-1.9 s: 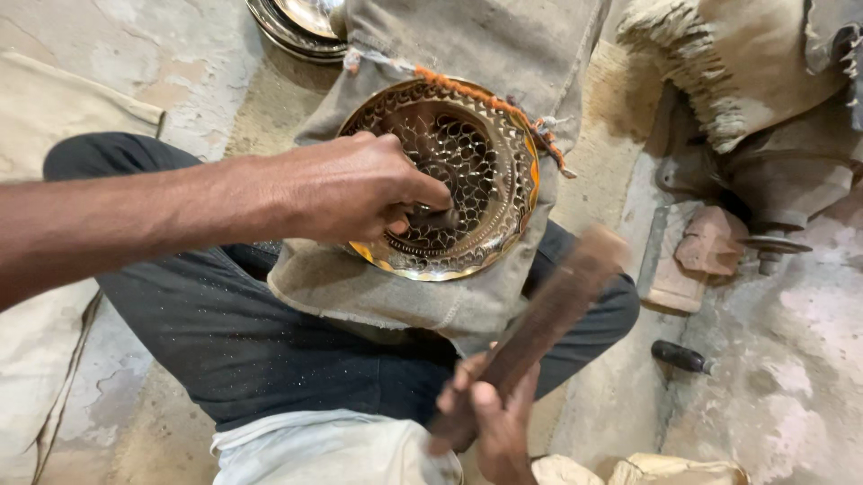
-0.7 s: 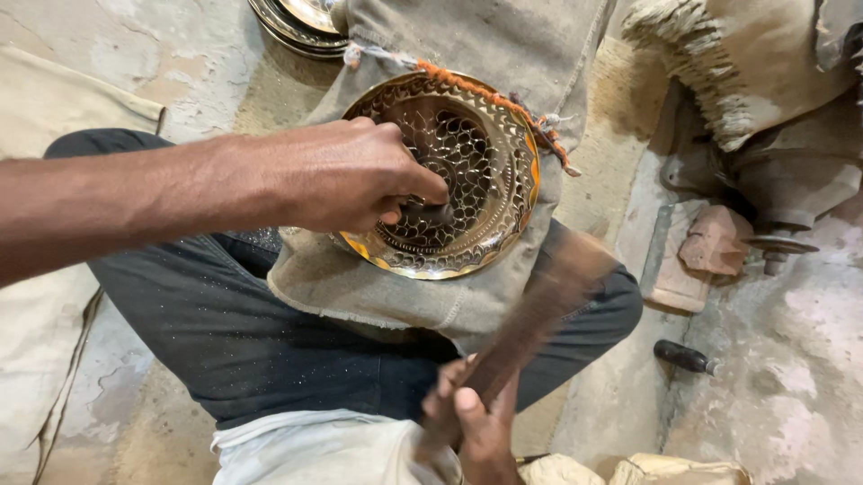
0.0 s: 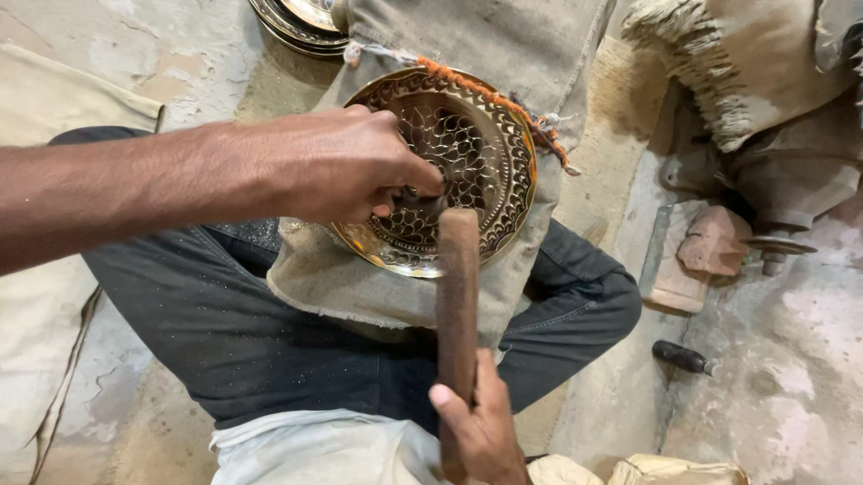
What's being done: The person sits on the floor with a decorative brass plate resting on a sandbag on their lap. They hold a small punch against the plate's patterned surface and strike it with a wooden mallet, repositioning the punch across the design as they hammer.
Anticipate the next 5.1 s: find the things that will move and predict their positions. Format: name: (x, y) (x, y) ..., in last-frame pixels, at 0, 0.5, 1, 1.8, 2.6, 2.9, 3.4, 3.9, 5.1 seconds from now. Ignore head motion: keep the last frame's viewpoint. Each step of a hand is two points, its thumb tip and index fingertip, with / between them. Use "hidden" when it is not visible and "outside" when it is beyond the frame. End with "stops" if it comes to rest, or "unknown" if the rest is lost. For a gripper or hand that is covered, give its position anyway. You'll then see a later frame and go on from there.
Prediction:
wooden stick mallet: (457, 337) (492, 342) (507, 339) (487, 330) (446, 323) (475, 331) (468, 334) (538, 211) (568, 230)
small metal punch: (423, 205) (418, 194) (419, 191) (414, 185) (410, 181) (409, 178) (409, 172) (397, 75) (450, 223)
left hand: (388, 213)/(438, 194) (379, 196)/(437, 184) (379, 193)/(428, 187) (379, 186)/(432, 172) (374, 183)/(424, 168) (370, 172)/(427, 162) (375, 167)/(429, 156) (372, 91)/(405, 57) (435, 247)/(456, 207)
right hand: (427, 394)/(441, 362) (464, 384)/(473, 350) (456, 379)/(461, 355) (459, 373)/(468, 345) (411, 374)/(426, 348) (444, 374)/(449, 344) (427, 378)/(427, 350) (474, 285)/(523, 259) (569, 288)/(590, 243)

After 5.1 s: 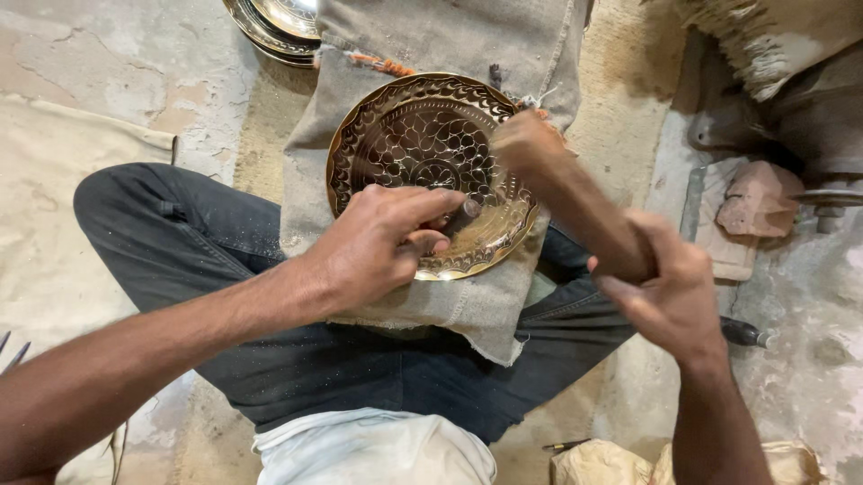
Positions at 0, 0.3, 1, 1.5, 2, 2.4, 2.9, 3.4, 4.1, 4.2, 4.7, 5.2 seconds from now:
wooden stick mallet: (587, 209) (599, 199) (590, 210) (544, 237) (590, 219) (578, 230) (548, 248) (537, 256) (534, 261) (555, 254) (514, 266) (552, 30)
small metal punch: (458, 217) (456, 216) (451, 213) (444, 213) (447, 212) (444, 211) (441, 212) (439, 211) (435, 211) (435, 210) (426, 211) (330, 78)
left hand: (446, 243)/(462, 200) (438, 242)/(456, 201) (429, 232)/(460, 205) (429, 234)/(450, 204) (425, 229)/(447, 204) (421, 231)/(446, 199) (418, 227)/(442, 205) (408, 221)/(433, 209) (394, 212)/(438, 199) (402, 213)/(437, 202) (393, 205)/(431, 205) (314, 105)/(320, 76)
right hand: (594, 270)/(611, 221) (605, 271)/(623, 215) (589, 288)/(603, 233) (563, 294)/(578, 248) (552, 290)/(584, 261) (546, 297)/(581, 262) (535, 311)/(567, 264) (533, 326)/(564, 271) (527, 333)/(557, 281) (527, 329)/(559, 280) (534, 340)/(542, 284) (539, 124)/(580, 82)

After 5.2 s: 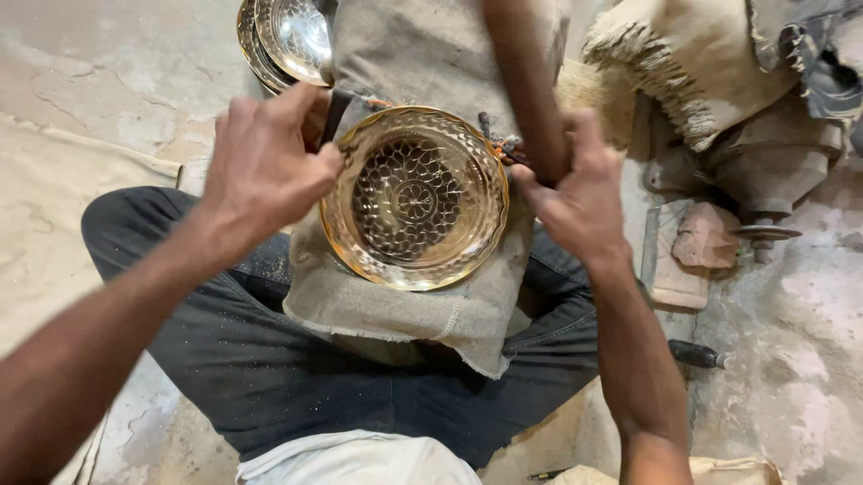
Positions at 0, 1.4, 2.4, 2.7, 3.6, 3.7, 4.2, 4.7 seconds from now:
wooden stick mallet: (526, 88) (591, 240) (568, 243) (558, 253) (532, 260) (573, 237) (527, 264) (544, 257)
small metal punch: (333, 119) (418, 229) (448, 240) (448, 240) (443, 241) (443, 238) stops
left hand: (318, 141)/(324, 116) (419, 258)/(431, 228) (435, 265)/(451, 234) (433, 262)/(453, 232) (432, 259)/(444, 232) (431, 258)/(444, 233) (426, 260)/(444, 229) (423, 256)/(439, 228)
right hand: (516, 164)/(550, 130) (548, 275)/(571, 241) (581, 308)/(586, 247) (576, 310)/(573, 256) (552, 312)/(564, 264) (549, 309)/(565, 263) (546, 314)/(561, 265) (542, 315)/(565, 268)

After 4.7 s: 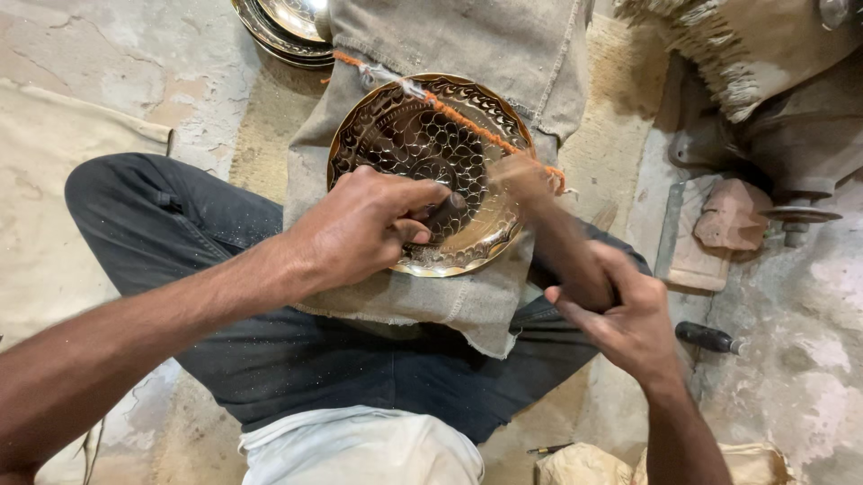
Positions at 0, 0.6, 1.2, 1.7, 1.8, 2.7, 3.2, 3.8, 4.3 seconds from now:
wooden stick mallet: (557, 236) (541, 243) (529, 250) (549, 244) (593, 231) (539, 249) (525, 252) (505, 267) (520, 266)
small metal punch: (446, 210) (441, 209) (440, 210) (440, 206) (441, 206) (436, 202) (435, 199) stops
left hand: (429, 233)/(446, 203) (425, 228)/(443, 203) (426, 230)/(448, 201) (419, 225)/(439, 202) (417, 226)/(442, 201) (411, 220)/(435, 197) (410, 216)/(433, 196) stops
right hand: (552, 297)/(580, 248) (548, 302)/(571, 249) (538, 302)/(566, 252) (541, 301)/(574, 253) (538, 302)/(571, 256) (526, 317)/(554, 266) (528, 320)/(551, 269) (516, 334)/(538, 282) (513, 343)/(536, 285)

